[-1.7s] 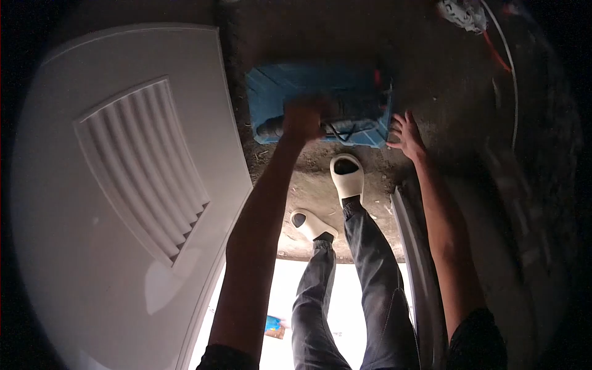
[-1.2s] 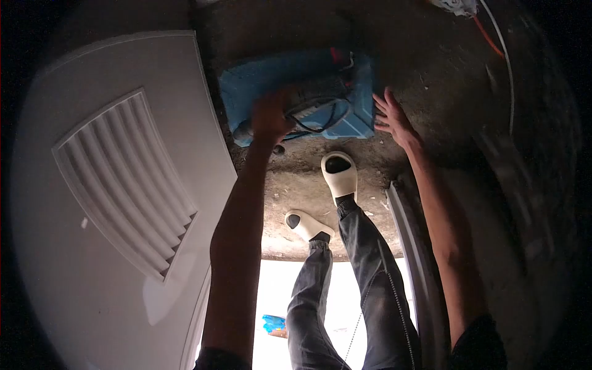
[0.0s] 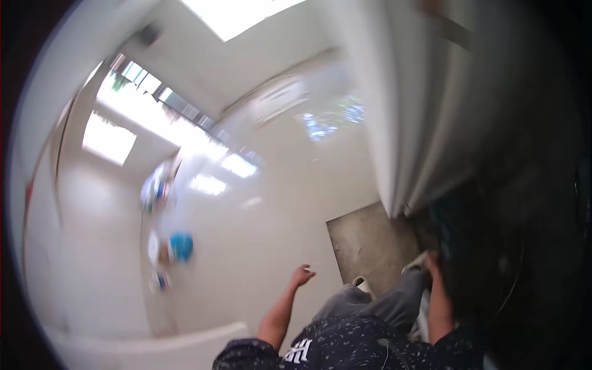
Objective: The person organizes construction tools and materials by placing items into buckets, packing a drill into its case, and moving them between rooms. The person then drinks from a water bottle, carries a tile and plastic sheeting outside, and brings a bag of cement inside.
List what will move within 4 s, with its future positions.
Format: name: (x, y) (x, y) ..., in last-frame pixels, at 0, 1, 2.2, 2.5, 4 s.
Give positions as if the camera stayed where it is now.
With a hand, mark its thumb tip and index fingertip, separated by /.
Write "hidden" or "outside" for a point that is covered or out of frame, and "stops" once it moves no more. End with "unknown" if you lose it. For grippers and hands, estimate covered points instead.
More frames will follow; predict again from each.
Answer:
left hand: (316, 274)/(309, 267) (296, 300)/(297, 301) (205, 280)/(207, 282) (183, 270)/(185, 272) (178, 253)/(178, 253)
right hand: (425, 250)/(426, 252) (367, 242)/(373, 242) (220, 220)/(224, 219) (204, 224)/(207, 222) (179, 234)/(179, 232)

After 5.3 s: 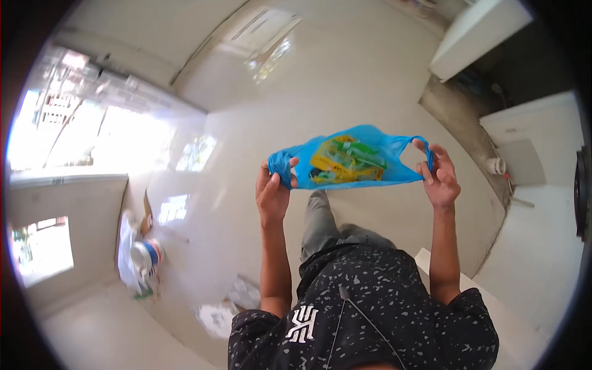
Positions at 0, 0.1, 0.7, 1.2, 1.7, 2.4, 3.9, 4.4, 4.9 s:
blue plastic bag of wrappers: (350, 159) (381, 141) (432, 78) (427, 38) (400, 7) outside outside outside outside
left hand: (285, 170)/(292, 162) (315, 147)/(313, 135) (411, 58)/(405, 50) (407, 16)/(400, 12) outside outside outside (331, 32)/(326, 34) (344, 45)/(345, 48)
right hand: (449, 170)/(438, 142) (459, 159)/(449, 137) (471, 102)/(469, 96) (458, 54)/(456, 53) (426, 18)/(426, 20) outside outside outside outside

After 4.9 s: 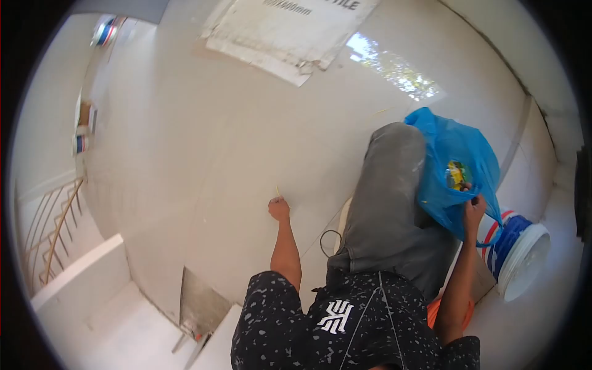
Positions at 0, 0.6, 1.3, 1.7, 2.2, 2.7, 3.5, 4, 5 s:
blue plastic bag of wrappers: (455, 171) (490, 189) (516, 243) (519, 259) (504, 240) (489, 308) (496, 315) (530, 305) hidden
left hand: (283, 195)/(274, 197) (363, 121)/(358, 122) (460, 232)/(484, 206) (466, 192)/(471, 184) (459, 220)/(493, 174) (455, 266)/(467, 253) (432, 196)/(434, 177) (408, 186)/(410, 181) (378, 352)/(382, 342)
right hand: (467, 192)/(468, 187) (469, 215)/(469, 211) (489, 213)/(487, 200) (465, 243)/(506, 230) (489, 179)/(488, 175) (480, 325)/(521, 309) (482, 291)/(496, 270) (542, 260)/(546, 254) (542, 243)/(552, 231)

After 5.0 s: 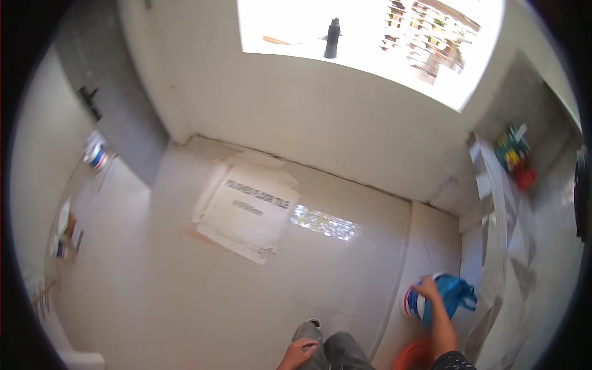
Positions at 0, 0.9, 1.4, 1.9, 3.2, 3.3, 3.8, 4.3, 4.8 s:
black water bottle: (332, 39) (332, 39) (332, 39) (332, 44) (281, 47) (276, 53) (273, 46) (275, 27) outside
right hand: (412, 288)/(422, 278) (366, 194)/(368, 190) (322, 68)/(335, 58) (324, 46)/(340, 41) (289, 58)/(259, 56) (284, 62)/(254, 58) (277, 66)/(253, 56) (291, 46)/(256, 40) outside

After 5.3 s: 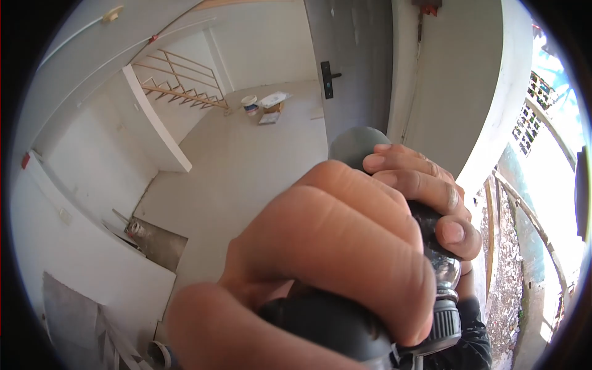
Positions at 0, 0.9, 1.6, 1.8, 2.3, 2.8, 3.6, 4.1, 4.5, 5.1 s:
black water bottle: (407, 236) (407, 184) hidden hidden hidden hidden hidden (432, 225) (431, 191) (508, 242)

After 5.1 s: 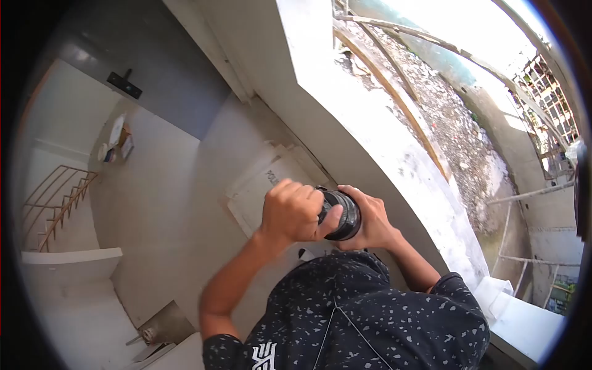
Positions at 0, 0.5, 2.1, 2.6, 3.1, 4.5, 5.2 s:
black water bottle: (335, 216) (409, 157) (193, 197) hidden hidden hidden hidden
left hand: (342, 212)/(307, 211) (289, 193)/(287, 189) (184, 296)/(187, 295) (142, 252)/(144, 252) (113, 223)/(115, 223) (101, 174)/(103, 174) (99, 155)/(99, 156)
right hand: (341, 237)/(345, 187) (405, 164)/(444, 147) (172, 202)/(178, 198) (147, 201)/(151, 196) (147, 179)/(150, 177) (109, 135)/(112, 134) (108, 125)/(111, 125)

